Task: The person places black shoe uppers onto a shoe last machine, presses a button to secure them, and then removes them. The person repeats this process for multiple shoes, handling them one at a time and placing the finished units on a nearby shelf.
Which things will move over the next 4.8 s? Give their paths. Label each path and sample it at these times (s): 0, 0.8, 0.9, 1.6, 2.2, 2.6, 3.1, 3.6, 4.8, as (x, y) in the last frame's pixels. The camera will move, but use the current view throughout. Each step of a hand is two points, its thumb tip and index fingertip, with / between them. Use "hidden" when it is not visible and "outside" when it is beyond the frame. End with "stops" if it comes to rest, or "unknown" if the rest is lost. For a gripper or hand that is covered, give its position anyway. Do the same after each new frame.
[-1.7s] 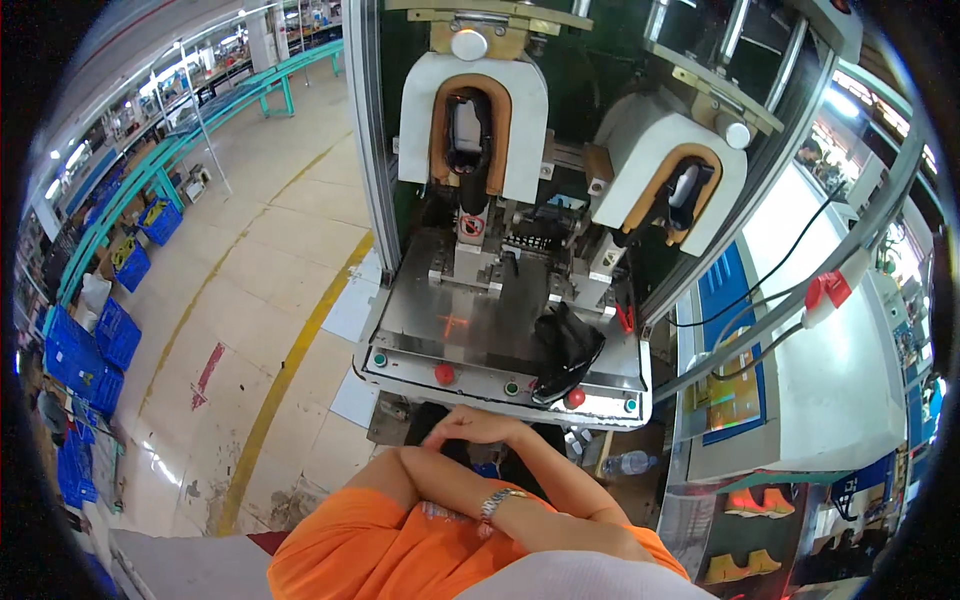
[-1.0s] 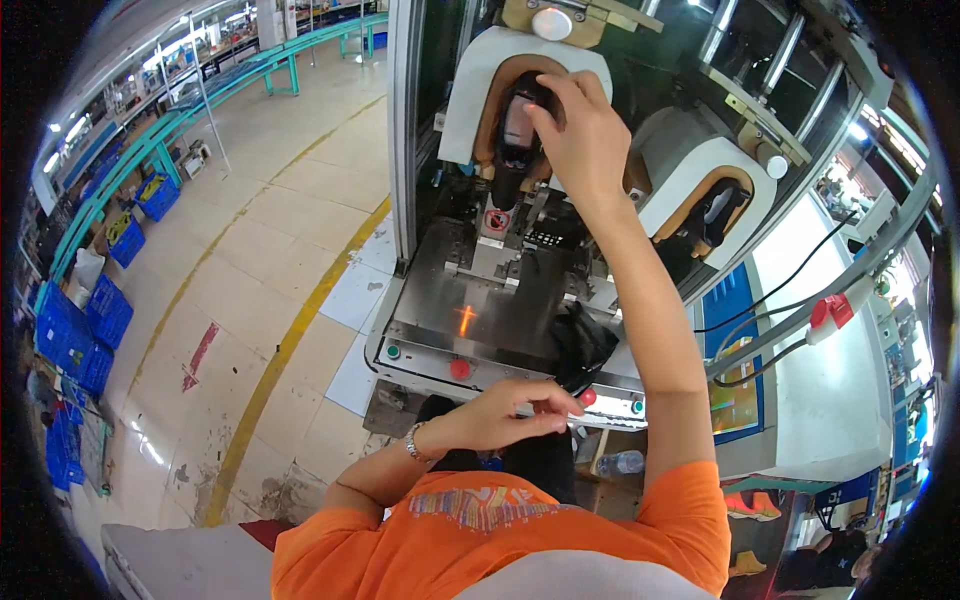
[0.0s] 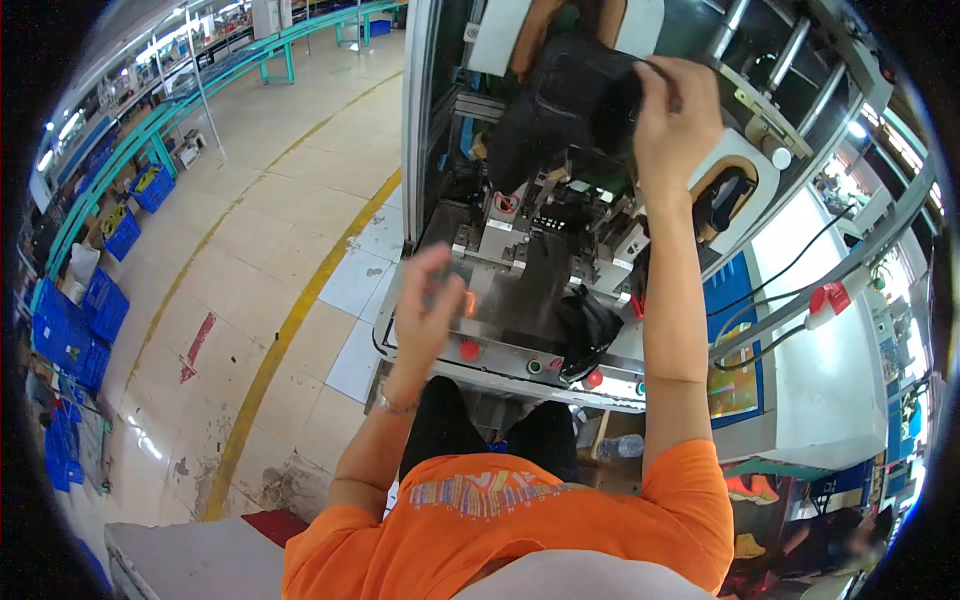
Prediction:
black shoe upper: (562, 108) (686, 490) (690, 499) (737, 488) hidden hidden hidden hidden hidden
black shoe upper: (585, 331) (585, 331) (585, 331) (585, 331) (585, 331) (585, 331) (585, 333) (571, 346) (539, 140)
left hand: (456, 281)/(446, 253) (693, 501)/(702, 482) (693, 504)/(705, 483) (578, 435)/(575, 426) (572, 439)/(573, 429) (546, 346)/(544, 332) (562, 338)/(559, 325) (542, 282)/(553, 297) (494, 96)/(490, 82)
right hand: (648, 69)/(655, 66) (683, 504)/(679, 485) (687, 510)/(684, 495) (740, 480)/(747, 485) (720, 483)/(727, 478) (653, 477)/(656, 472) (604, 311)/(588, 313) (601, 324)/(573, 304) (589, 137)/(587, 125)

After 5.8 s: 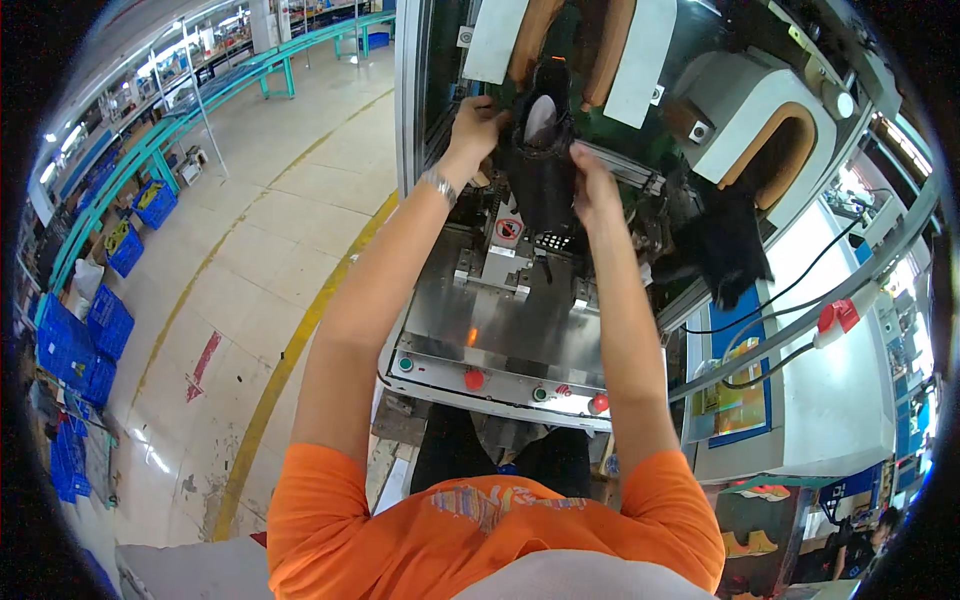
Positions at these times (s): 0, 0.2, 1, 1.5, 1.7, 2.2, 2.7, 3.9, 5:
black shoe upper: (542, 153) (544, 147) (541, 136) (544, 138) (546, 137) (535, 133) (539, 135) (563, 156) (563, 156)
black shoe upper: (720, 243) (720, 243) (720, 243) (720, 243) (720, 243) (720, 243) (720, 243) (718, 252) (638, 501)
left hand: (497, 117)/(488, 102) (512, 164)/(522, 133) (510, 212)/(539, 174) (524, 216)/(544, 177) (516, 218)/(538, 180) (524, 216)/(543, 176) (512, 223)/(535, 178) (472, 342)/(466, 312) (639, 487)/(637, 485)
right hand: (571, 154)/(567, 148) (557, 216)/(548, 216) (540, 197)/(532, 198) (541, 207)/(533, 204) (530, 208)/(522, 203) (528, 205)/(516, 198) (527, 204)/(519, 203) (765, 292)/(768, 280) (679, 512)/(687, 500)

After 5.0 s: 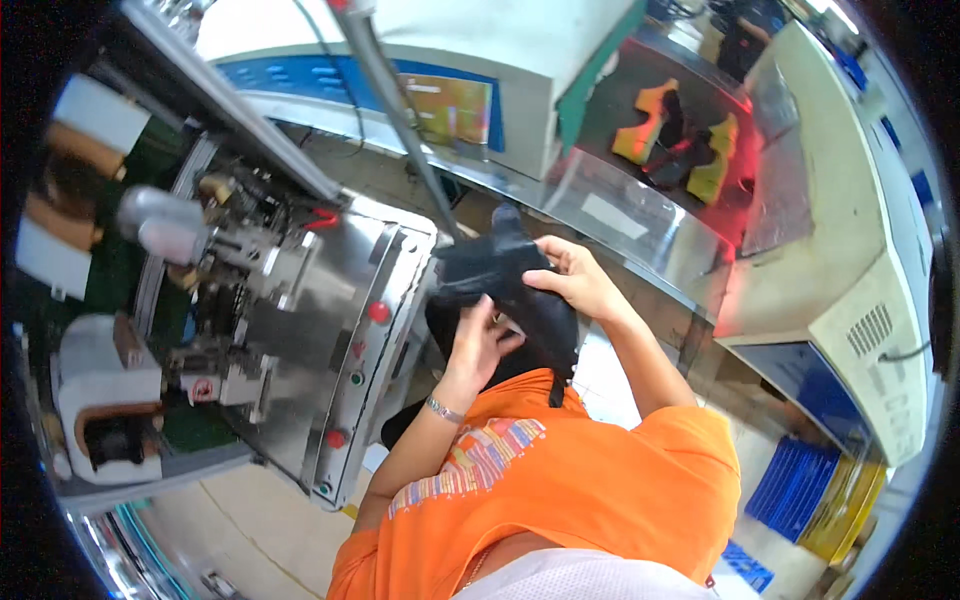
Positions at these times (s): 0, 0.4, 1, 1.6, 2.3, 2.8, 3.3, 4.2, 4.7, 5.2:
black shoe upper: (513, 292) (647, 114) (630, 77) (630, 77) (630, 77) hidden hidden hidden hidden hidden
black shoe upper: (670, 117) (670, 117) (670, 117) (670, 113) (692, 102) (404, 223) (235, 442) stops
black shoe upper: (678, 162) (678, 162) (678, 162) (665, 156) (706, 145) (500, 266) (311, 320) (323, 296) (313, 323) (289, 332)
left hand: (483, 305)/(488, 295) (420, 321)/(422, 311) (358, 449)/(361, 445) (336, 453)/(342, 450) (333, 458)/(340, 447) (445, 351)/(418, 320) (335, 383)/(337, 375) (358, 386)/(356, 372) (253, 311)/(271, 306) (219, 311)/(245, 290)
right hand: (528, 279)/(522, 255) (662, 103)/(664, 109) (691, 156)/(698, 146) (684, 133)/(686, 139) (722, 118)/(727, 119) (570, 160)/(567, 150) (317, 291)/(286, 284) (313, 258)/(317, 257) (305, 258)/(291, 266) (226, 268)/(238, 287)

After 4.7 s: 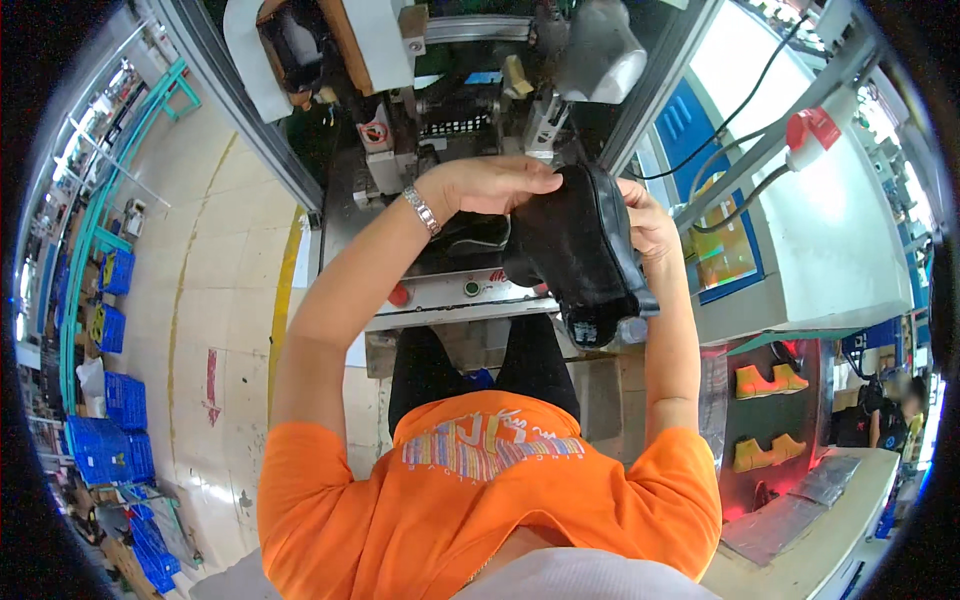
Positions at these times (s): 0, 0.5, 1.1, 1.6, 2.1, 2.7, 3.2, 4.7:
black shoe upper: (579, 252) (606, 252) (601, 254) (582, 66) (582, 75) (586, 65) (580, 64) (578, 70)
left hand: (555, 182)/(561, 197) (608, 173)/(607, 181) (582, 156)/(576, 159) (538, 5)/(549, 4) (566, 120)/(531, 98) (629, 175)/(634, 117) (593, 189)/(611, 130) (572, 186)/(601, 138)
right hand: (616, 213)/(594, 198) (676, 185)/(615, 177) (709, 214)/(674, 180) (629, 14)/(630, 10) (611, 154)/(581, 142) (594, 132)/(577, 125) (574, 137)/(556, 137) (559, 135)/(545, 132)

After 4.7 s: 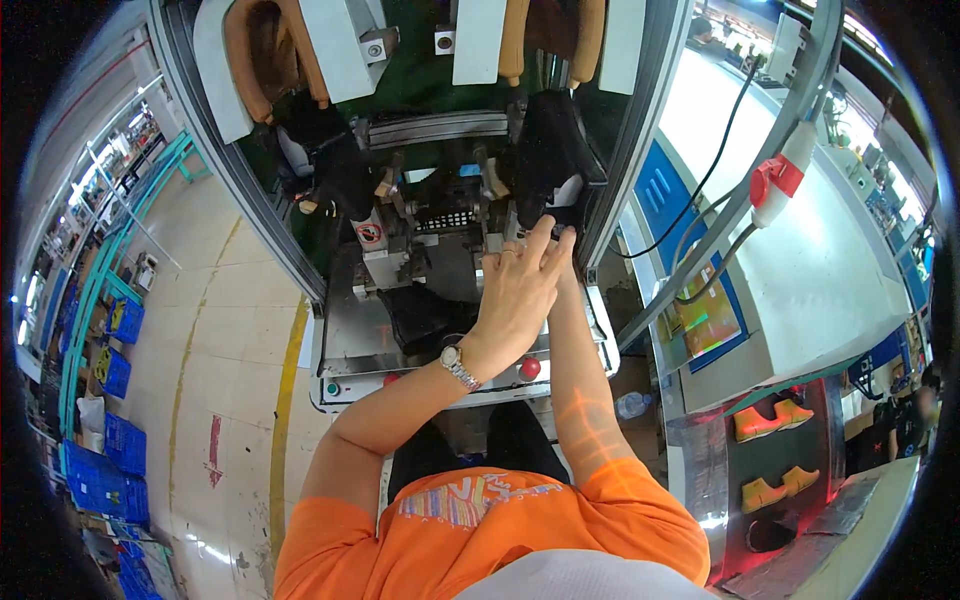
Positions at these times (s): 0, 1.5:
black shoe upper: (555, 162) (541, 128)
left hand: (545, 282)/(567, 236) (543, 227)/(543, 208)
right hand: (543, 226)/(530, 224) (615, 343)/(621, 345)

